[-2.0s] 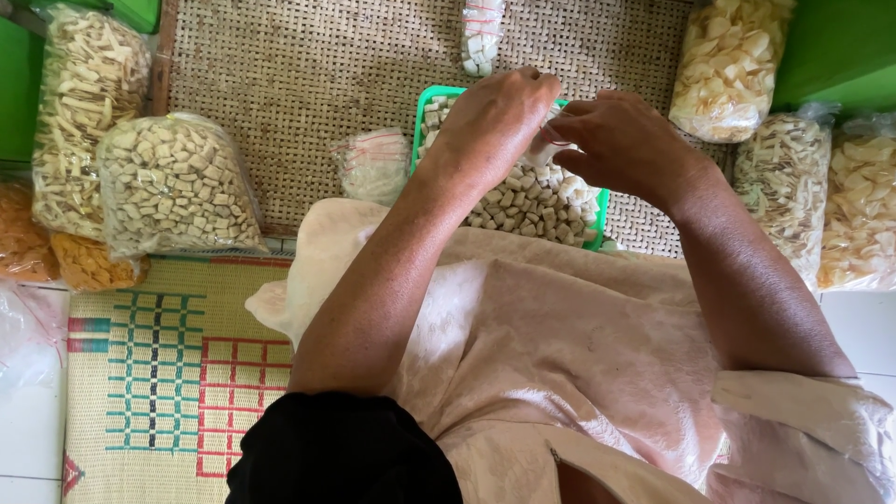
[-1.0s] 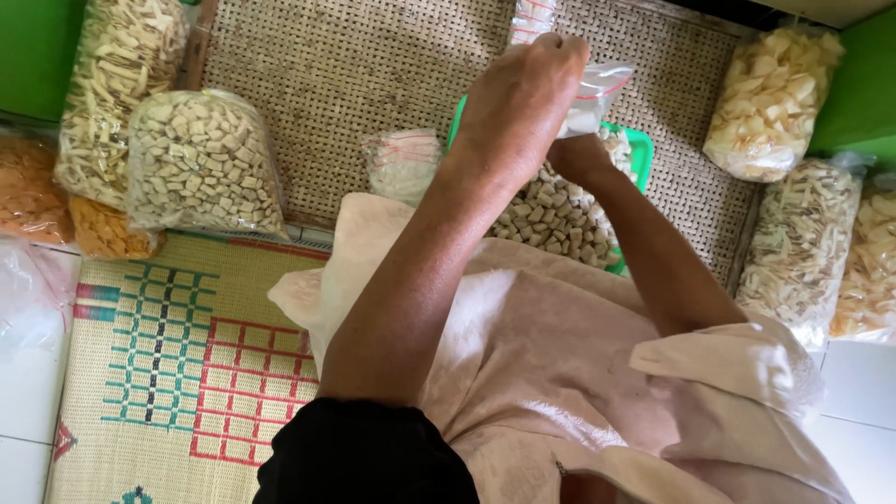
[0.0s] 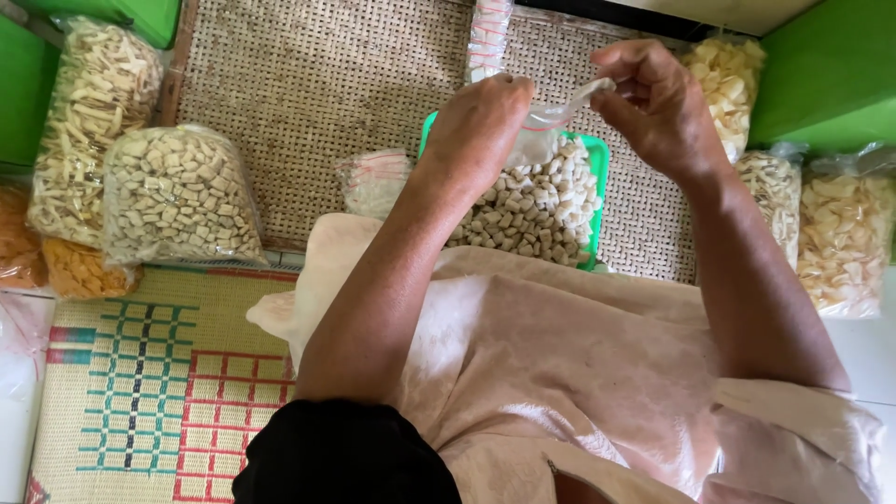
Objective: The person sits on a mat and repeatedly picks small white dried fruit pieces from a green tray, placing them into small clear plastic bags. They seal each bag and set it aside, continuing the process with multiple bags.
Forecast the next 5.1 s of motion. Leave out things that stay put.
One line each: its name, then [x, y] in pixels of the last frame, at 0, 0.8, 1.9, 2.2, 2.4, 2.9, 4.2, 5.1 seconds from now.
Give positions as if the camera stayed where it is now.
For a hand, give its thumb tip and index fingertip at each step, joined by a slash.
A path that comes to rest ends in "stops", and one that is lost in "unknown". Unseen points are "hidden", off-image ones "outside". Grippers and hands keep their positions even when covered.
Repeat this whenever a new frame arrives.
white dried fruit piece: [602, 85] [552, 115] hidden hidden hidden hidden hidden hidden
left hand: [510, 125]/[522, 103] [525, 143]/[529, 129] [510, 112]/[523, 118] [503, 108]/[517, 116] [495, 104]/[511, 114] [493, 111]/[508, 114] [511, 136]/[534, 121] [501, 113]/[512, 119]
right hand: [593, 96]/[594, 71] [552, 117]/[565, 111] [539, 145]/[542, 138] [543, 164]/[537, 148] [542, 179]/[538, 171] [536, 201]/[532, 188] [550, 149]/[544, 124] [536, 149]/[540, 114]

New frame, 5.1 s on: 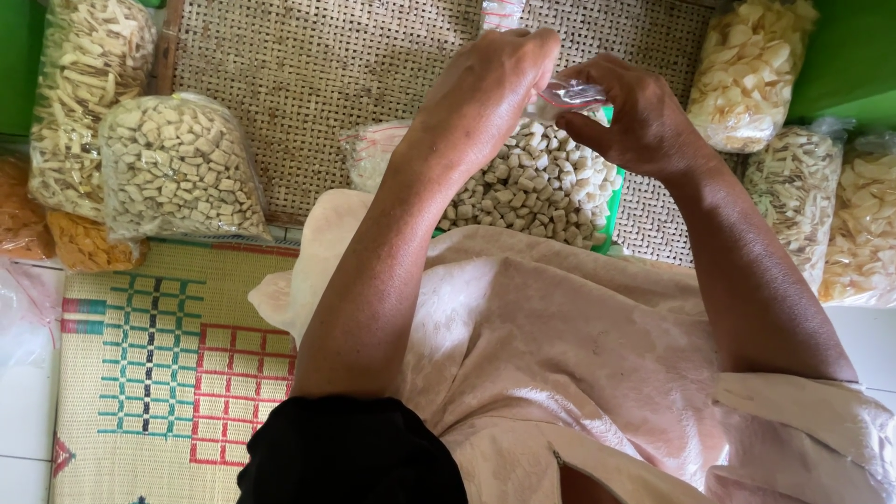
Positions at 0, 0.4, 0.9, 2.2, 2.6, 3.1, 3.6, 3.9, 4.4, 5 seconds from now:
small clear zip bag with red seal: [563, 102] [563, 98] [554, 90] [540, 91] [546, 105] [546, 102] [553, 98] [559, 93] [564, 84] [565, 96]
left hand: [519, 81]/[532, 90] [519, 79]/[530, 86] [510, 71]/[522, 77] [500, 73]/[510, 82] [517, 79]/[530, 88] [507, 73]/[522, 86] [521, 77]/[528, 85] [532, 79]/[534, 79] [521, 66]/[528, 71] [523, 71]/[531, 75]
right hand: [556, 123]/[563, 82] [556, 114]/[557, 85] [566, 117]/[542, 83] [585, 73]/[587, 55] [568, 77]/[582, 62] [579, 74]/[578, 67] [573, 106]/[590, 29] [547, 116]/[552, 67] [547, 102]/[563, 62] [544, 105]/[545, 73]

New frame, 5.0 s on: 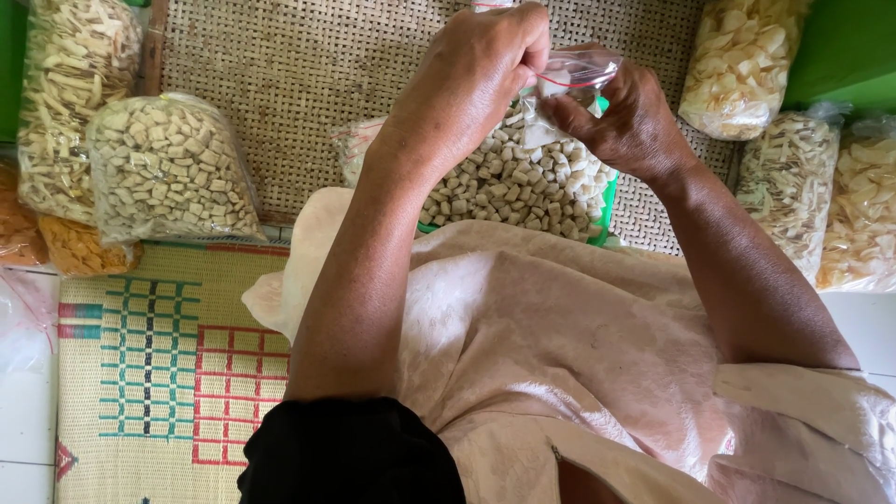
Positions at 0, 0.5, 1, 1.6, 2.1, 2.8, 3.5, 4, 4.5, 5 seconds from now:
small clear zip bag with red seal: [563, 92] [535, 89] [536, 80] [531, 95] [546, 109] [537, 116] [544, 93] [537, 86] [534, 90] [534, 98]
white dried fruit piece: hidden hidden hidden hidden hidden hidden hidden hidden [512, 170] [574, 44]
left hand: [520, 68]/[528, 73] [496, 63]/[506, 72] [496, 64]/[497, 71] [495, 79]/[503, 81] [518, 87]/[526, 92] [510, 87]/[518, 93] [515, 73]/[517, 76] [504, 74]/[505, 68] [506, 75]/[502, 70] [505, 73]/[511, 79]
right hand: [542, 102]/[542, 69] [548, 115]/[517, 71] [546, 50]/[532, 33] [558, 81]/[540, 63] [580, 78]/[586, 56] [572, 86]/[565, 83] [596, 86]/[576, 62] [523, 181]/[516, 167] [530, 188]/[519, 175] [580, 67]/[578, 46]

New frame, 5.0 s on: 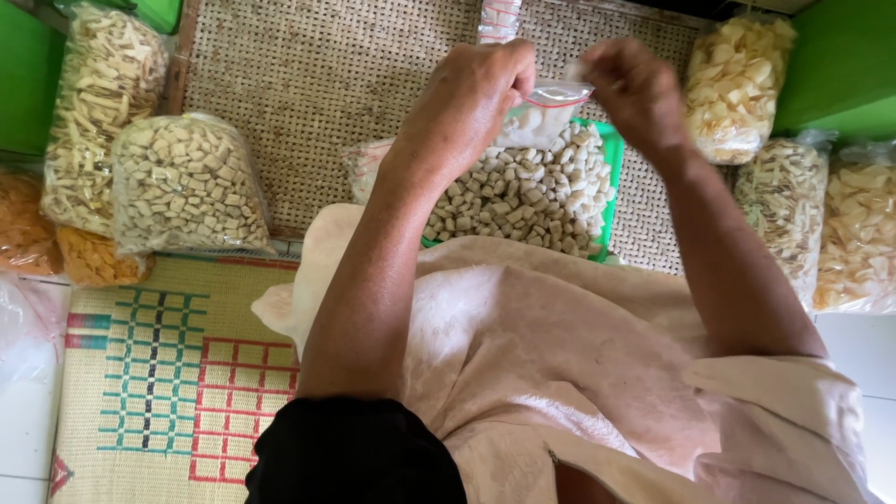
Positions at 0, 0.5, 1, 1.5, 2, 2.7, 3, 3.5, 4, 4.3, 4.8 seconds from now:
small clear zip bag with red seal: [540, 115] [548, 120] [541, 129] [547, 114] [546, 123] [558, 113] [552, 126] [555, 129] [545, 133] [574, 40] [493, 94]
left hand: [513, 93]/[520, 98] [526, 102]/[529, 101] [523, 100]/[532, 103] [527, 97]/[529, 96] [529, 100]/[531, 102] [523, 94]/[534, 102] [537, 101]/[544, 94] [552, 112]/[558, 92] [547, 106]/[546, 101] [502, 25]/outside [379, 98]/[354, 62]
right hand: [581, 91]/[579, 72] [583, 80]/[591, 77] [562, 97]/[568, 95] [568, 116]/[572, 89] [555, 119]/[557, 99] [551, 118]/[567, 71] [552, 107]/[561, 100] [578, 103]/[580, 82] [566, 116]/[566, 99] [599, 27]/[603, 16] [512, 90]/[510, 90]

